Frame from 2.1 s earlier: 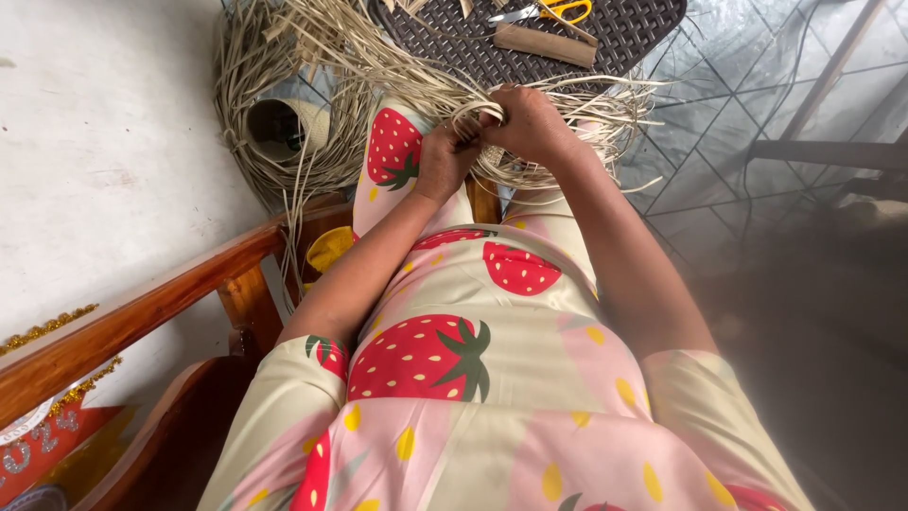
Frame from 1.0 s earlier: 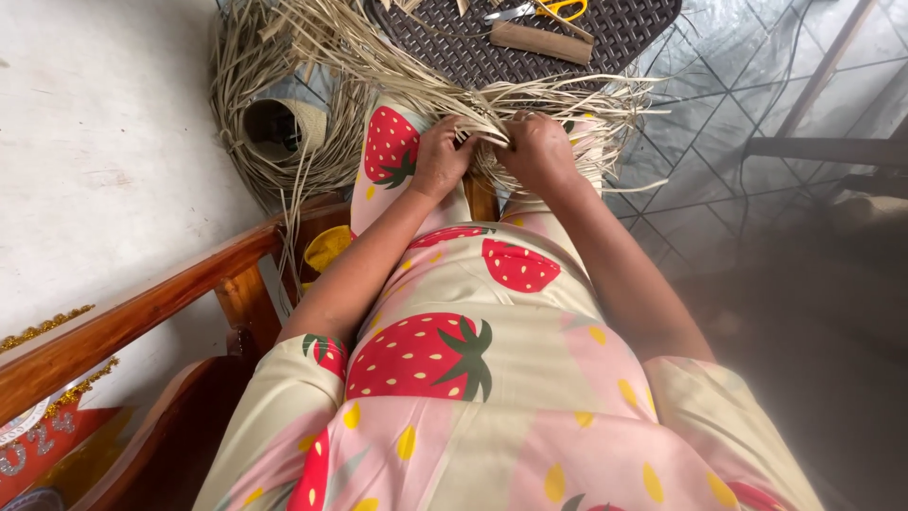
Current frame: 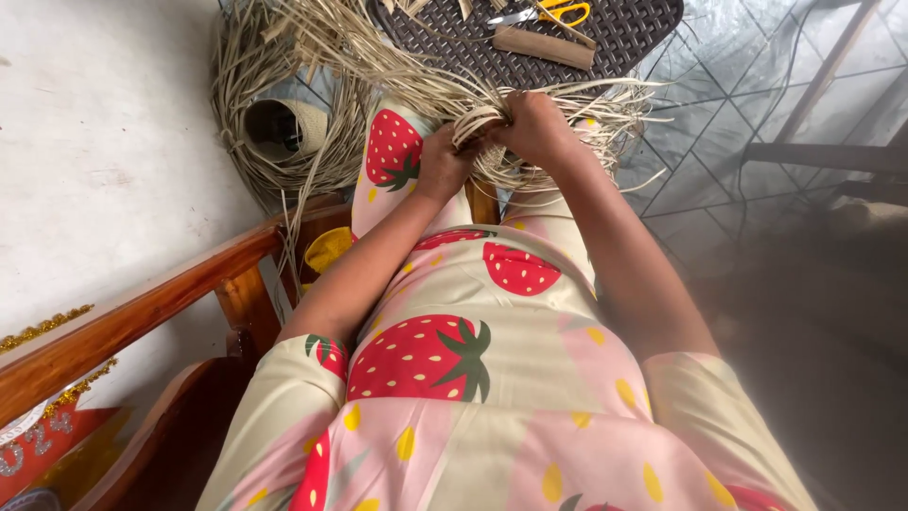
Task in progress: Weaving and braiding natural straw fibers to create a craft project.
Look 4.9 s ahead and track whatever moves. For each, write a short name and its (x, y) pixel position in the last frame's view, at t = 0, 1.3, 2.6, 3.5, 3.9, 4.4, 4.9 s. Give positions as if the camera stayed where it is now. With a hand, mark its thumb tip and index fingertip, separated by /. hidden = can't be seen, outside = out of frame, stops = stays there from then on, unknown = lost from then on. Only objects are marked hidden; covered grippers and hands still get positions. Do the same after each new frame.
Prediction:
right hand: (495, 142)/(506, 127) (497, 127)/(516, 115) (512, 129)/(515, 116) (494, 148)/(505, 131) (501, 143)/(517, 133) (504, 124)/(487, 104) (499, 101)/(485, 83)

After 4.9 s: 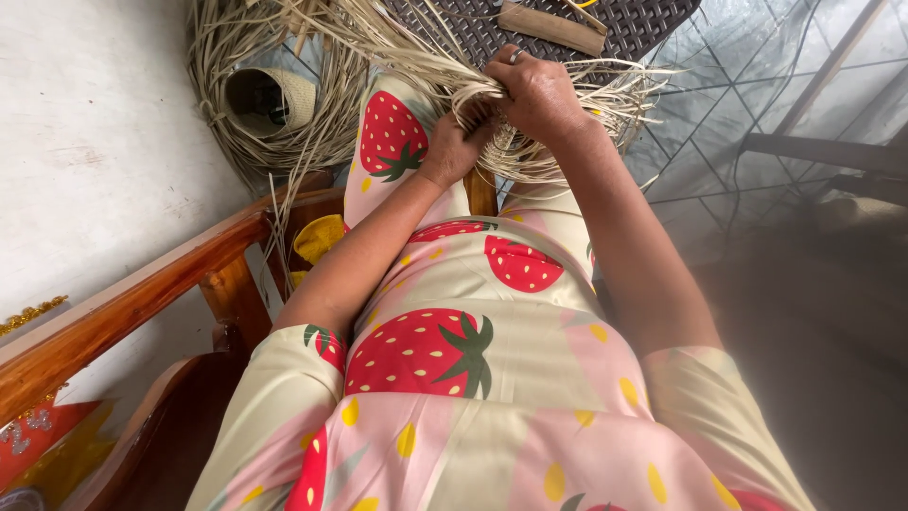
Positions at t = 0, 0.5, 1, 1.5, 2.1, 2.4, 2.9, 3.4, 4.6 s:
woven straw piece with long loose fibers: (482, 108) (489, 114) (489, 123) (489, 127) (482, 132) (482, 133) (478, 132) (487, 133) (475, 107)
left hand: (493, 127)/(495, 116) (486, 117)/(486, 123) (496, 117)/(488, 115) (490, 121)/(484, 111) (345, 5)/(355, 0) (134, 4)/(150, 13) (418, 141)/(430, 136) (493, 168)/(498, 160) (473, 125)/(490, 95)
right hand: (503, 94)/(489, 75) (510, 111)/(519, 99) (498, 149)/(517, 142) (470, 205)/(484, 200) (501, 186)/(504, 184) (506, 182)/(507, 180) (480, 174)/(494, 167) (609, 197)/(615, 201) (489, 22)/(491, 30)

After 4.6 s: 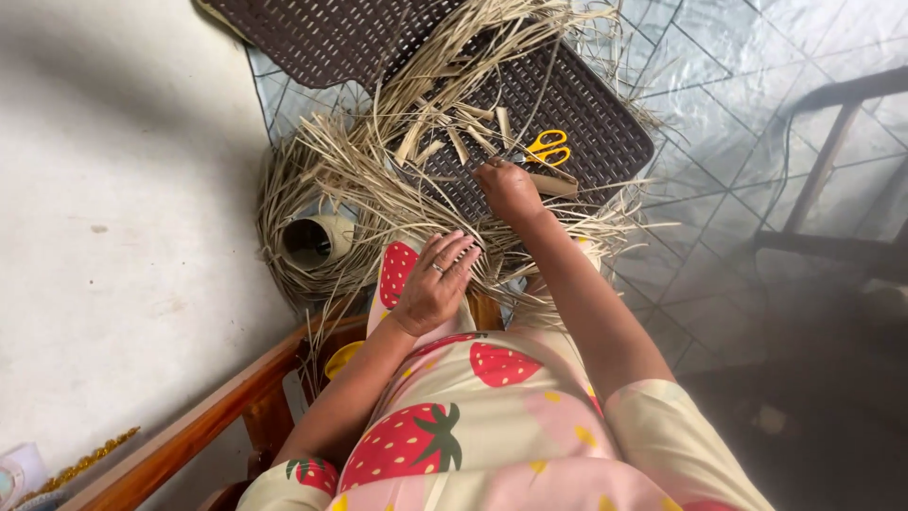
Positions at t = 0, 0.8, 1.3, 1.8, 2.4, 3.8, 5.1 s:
woven straw piece with long loose fibers: (471, 253) (481, 237) stops
single long straw strand: hidden (492, 218) (460, 240) (439, 264) (382, 277) (213, 310) (365, 278)
left hand: (470, 270)/(481, 248) (463, 218)/(466, 219) (448, 239)/(454, 228) (444, 252)/(469, 238) (315, 184)/(328, 181) (232, 326)/(234, 314) (370, 289)/(358, 281)
right hand: (481, 177)/(483, 182) (480, 219)/(482, 213) (464, 250)/(463, 246) (430, 323)/(433, 331) (449, 339)/(458, 336) (453, 342)/(441, 313) (462, 323)/(468, 315)

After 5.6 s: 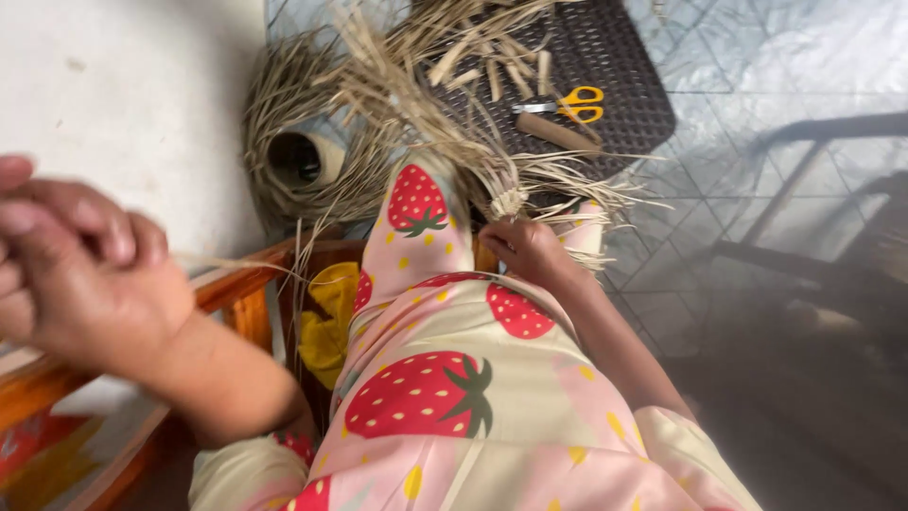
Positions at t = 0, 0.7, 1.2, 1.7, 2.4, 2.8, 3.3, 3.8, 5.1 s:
flat wooden stick: (558, 135) (558, 135) (558, 135) (544, 120) (540, 120) (462, 153) (442, 157) (663, 85) (651, 105)
yellow-handled scissors: (563, 106) (563, 106) (551, 88) (565, 100) (563, 108) stops
single long straw strand: (227, 264) (416, 100) (461, 86) (478, 105) (463, 102) (447, 158) (438, 177) (527, 161) (486, 143)
left hand: (10, 208)/(8, 176) (400, 159)/(425, 152) (420, 153)/(442, 158) (442, 161)/(454, 167) (428, 165)/(444, 157) (438, 174)/(453, 177) (443, 193)/(442, 194) (422, 220)/(424, 220) (346, 138)/(344, 141)
right hand: (492, 245)/(485, 237) (564, 102)/(568, 104) (558, 88)/(563, 86) (562, 104)/(572, 93) (535, 114)/(547, 111) (438, 160)/(451, 151) (437, 170)/(461, 173) (657, 84)/(675, 71) (639, 109)/(644, 132)

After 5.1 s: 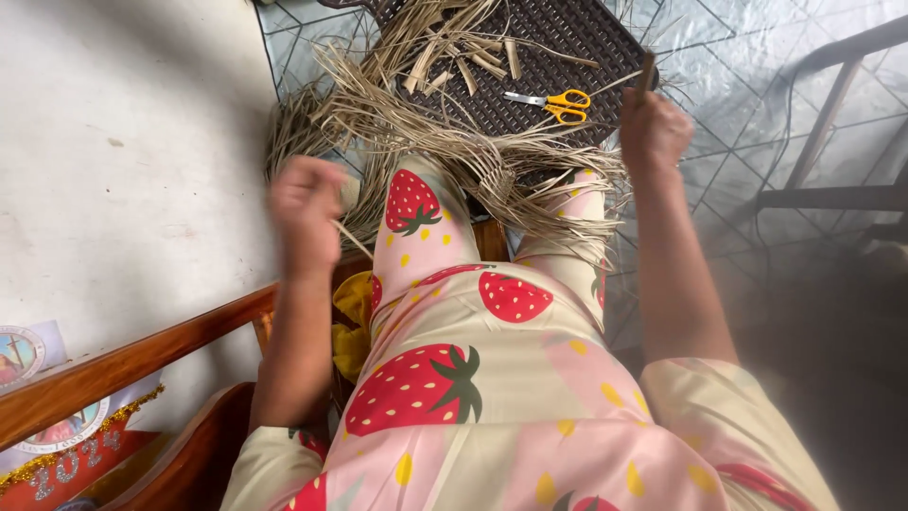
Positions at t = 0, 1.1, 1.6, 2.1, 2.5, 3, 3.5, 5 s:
flat wooden stick: (645, 82) (655, 74) (542, 111) (544, 87) stops
single long straw strand: (475, 153) (291, 99) (455, 138) (458, 154) (477, 151) (412, 176) (400, 158) (328, 301)
left hand: (334, 174)/(332, 178) (170, 140)/(170, 135) (433, 143)/(432, 140) (437, 139)/(435, 134) (480, 157)/(476, 150) (327, 126)/(338, 123) (281, 131)/(300, 137) (350, 365)/(343, 355)
right hand: (632, 90)/(643, 111) (642, 90)/(645, 103) (542, 121)/(540, 114) (482, 145)/(478, 176) (484, 165)/(477, 153) (482, 218)/(475, 213) (509, 179)/(509, 174) (474, 164)/(468, 152)

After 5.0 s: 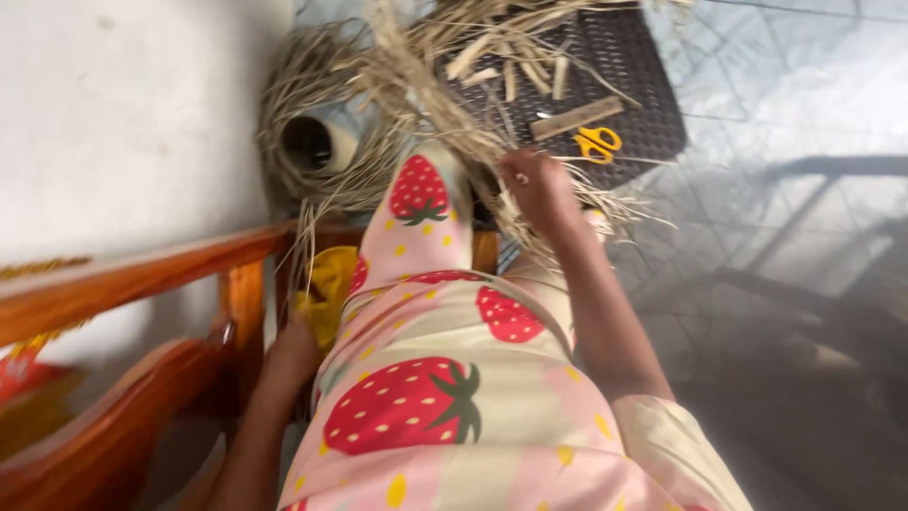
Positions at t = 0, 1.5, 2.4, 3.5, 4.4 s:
wide dried leaf strip: hidden (470, 19) (434, 17) (440, 30) (507, 137)
left hand: (309, 338)/(303, 326) (435, 104)/(429, 96) (383, 75)/(371, 70) (343, 94)/(320, 115) (329, 202)/(331, 183)
right hand: (503, 175)/(500, 162) (579, 153)/(595, 131) (581, 150)/(589, 126) (409, 100)/(408, 23) (662, 116)/(608, 138)

